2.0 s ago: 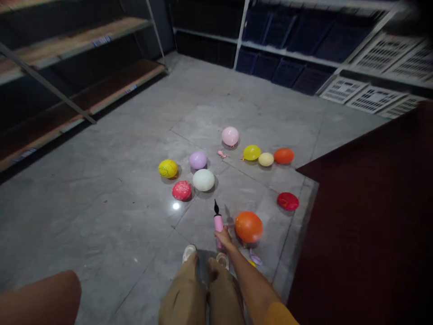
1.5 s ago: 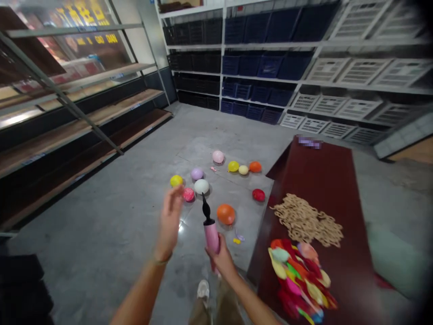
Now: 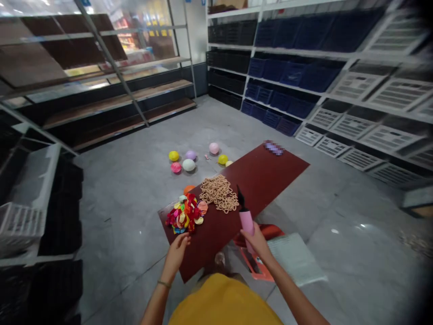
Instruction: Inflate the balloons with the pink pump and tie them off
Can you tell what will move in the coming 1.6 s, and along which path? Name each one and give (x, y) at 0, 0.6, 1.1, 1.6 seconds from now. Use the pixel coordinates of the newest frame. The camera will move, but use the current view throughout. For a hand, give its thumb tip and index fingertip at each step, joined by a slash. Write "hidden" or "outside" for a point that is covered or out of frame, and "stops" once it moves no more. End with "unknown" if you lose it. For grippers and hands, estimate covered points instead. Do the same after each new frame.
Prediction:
pink hand pump: (246, 222) (243, 189) (239, 179) hidden
left hand: (189, 236)/(189, 235) (201, 218)/(201, 219) (217, 208)/(219, 208) (220, 210)/(220, 211)
right hand: (242, 229)/(245, 221) (242, 197)/(245, 186) (240, 181)/(239, 176) unknown

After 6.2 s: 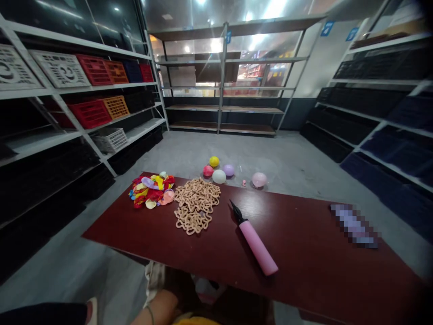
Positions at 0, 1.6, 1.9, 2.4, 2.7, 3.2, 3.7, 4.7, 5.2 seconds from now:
peach balloon: (168, 196) (168, 196) (168, 196) (167, 196) (166, 199) (189, 209) (197, 213) (168, 195) (177, 199)
left hand: (183, 308)/(182, 308) (167, 213)/(171, 207) (168, 202)/(167, 197) (166, 203)/(166, 202) (166, 195)/(166, 197) (188, 203)/(188, 206) (194, 218)/(203, 227) (180, 198)/(179, 202) (181, 191)/(186, 202)
right hand: (237, 307)/(232, 296) (187, 289)/(182, 273) (190, 217)/(184, 212) (192, 218)/(186, 215) (196, 213)/(191, 210) (195, 210)/(194, 204) (204, 207)/(204, 202) (225, 221)/(221, 215) (220, 199)/(217, 208)

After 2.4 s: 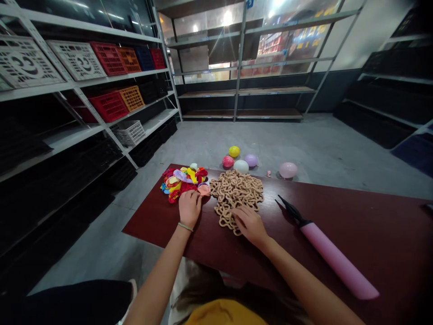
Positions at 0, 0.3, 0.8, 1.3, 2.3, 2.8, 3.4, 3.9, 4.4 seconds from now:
peach balloon: (204, 190) (207, 194) (246, 208) (254, 212) (208, 189) (245, 198) (219, 223) (219, 223) (200, 195)
left hand: (201, 196)/(201, 196) (204, 188)/(203, 191) (241, 199)/(239, 203) (248, 218)/(256, 228) (219, 192)/(218, 196) (243, 187)/(245, 199) (229, 108)/(240, 137) (236, 155)/(234, 163) (216, 203)/(209, 203)
right hand: (236, 215)/(229, 211) (242, 209)/(235, 206) (248, 208)/(242, 200) (257, 204)/(255, 198) (285, 222)/(276, 214) (290, 196)/(280, 206) (359, 103)/(326, 145) (273, 165)/(266, 172) (247, 209)/(242, 207)

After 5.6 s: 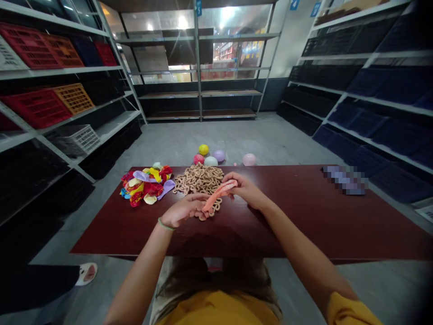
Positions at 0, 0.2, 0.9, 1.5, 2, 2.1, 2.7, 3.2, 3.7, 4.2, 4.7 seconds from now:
pink hand pump: (266, 211) (266, 211) (264, 207) (207, 205) (204, 203) (204, 204) (197, 200) (201, 210) (207, 216) (213, 223) (200, 211)
peach balloon: (220, 192) (221, 190) (189, 186) (169, 181) (164, 180) (164, 180) (158, 184) (134, 183) (128, 160) (117, 167) (143, 176)
left hand: (209, 203)/(214, 200) (216, 198)/(225, 204) (194, 183)/(197, 179) (175, 179)/(176, 174) (174, 178)/(175, 175) (174, 178)/(176, 174) (172, 175)/(178, 179) (150, 170)/(161, 176) (161, 170)/(168, 175) (151, 170)/(158, 175) (169, 182)/(178, 187)
right hand: (223, 190)/(221, 184) (223, 190)/(219, 185) (261, 212)/(259, 191) (214, 214)/(207, 194) (212, 212)/(205, 192) (212, 212)/(205, 192) (203, 208)/(199, 189) (213, 221)/(205, 198) (217, 224)/(214, 204) (224, 233)/(219, 212) (209, 220)/(207, 203)

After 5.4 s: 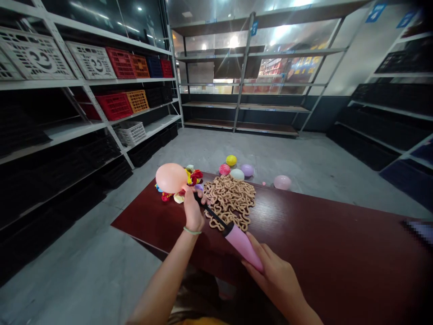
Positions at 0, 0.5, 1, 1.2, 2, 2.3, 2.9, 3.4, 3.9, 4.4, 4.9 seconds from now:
pink hand pump: (241, 243) (246, 248) (232, 232) (234, 237) (226, 233) (242, 249) (228, 235) (245, 247) (233, 234) (239, 239) (236, 242)
peach balloon: (172, 178) (167, 174) (177, 175) (181, 185) (177, 175) (164, 168) (181, 183) (166, 176) (175, 173) (164, 171) (178, 173)
left hand: (189, 185)/(195, 192) (186, 182)/(192, 189) (196, 189)/(205, 197) (196, 188)/(203, 195) (197, 189)/(204, 197) (181, 177)/(188, 184) (198, 187)/(205, 196) (186, 178)/(193, 185) (193, 179)/(200, 187) (182, 174)/(191, 181) (190, 179)/(197, 187)
right hand: (249, 257)/(247, 233) (256, 264)/(253, 237) (240, 247)/(239, 222) (241, 253)/(241, 227) (231, 248)/(233, 221) (252, 265)/(251, 237) (234, 248)/(234, 225) (254, 261)/(252, 238) (239, 249)/(240, 226) (246, 253)/(247, 232) (243, 258)/(243, 235)

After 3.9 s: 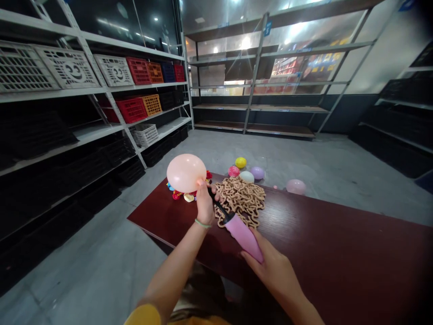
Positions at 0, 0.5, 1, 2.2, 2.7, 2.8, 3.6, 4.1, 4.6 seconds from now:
pink hand pump: (242, 235) (247, 240) (245, 242) (248, 245) (235, 234) (244, 242) (242, 230) (256, 247) (248, 235)
peach balloon: (187, 172) (177, 170) (189, 172) (183, 169) (190, 172) (188, 170) (192, 167) (189, 168) (195, 162)
left hand: (203, 179)/(210, 187) (193, 173)/(201, 180) (201, 178)/(207, 186) (194, 175)/(201, 182) (204, 182)/(210, 190) (202, 178)/(208, 186) (212, 181)/(218, 189) (204, 172)/(211, 180) (217, 182)/(223, 191)
right hand: (248, 250)/(249, 227) (255, 254)/(255, 234) (251, 259)/(252, 236) (255, 261)/(256, 239) (241, 250)/(243, 229) (250, 259)/(251, 236) (248, 246)/(250, 224) (264, 261)/(264, 240) (254, 251)/(256, 230)

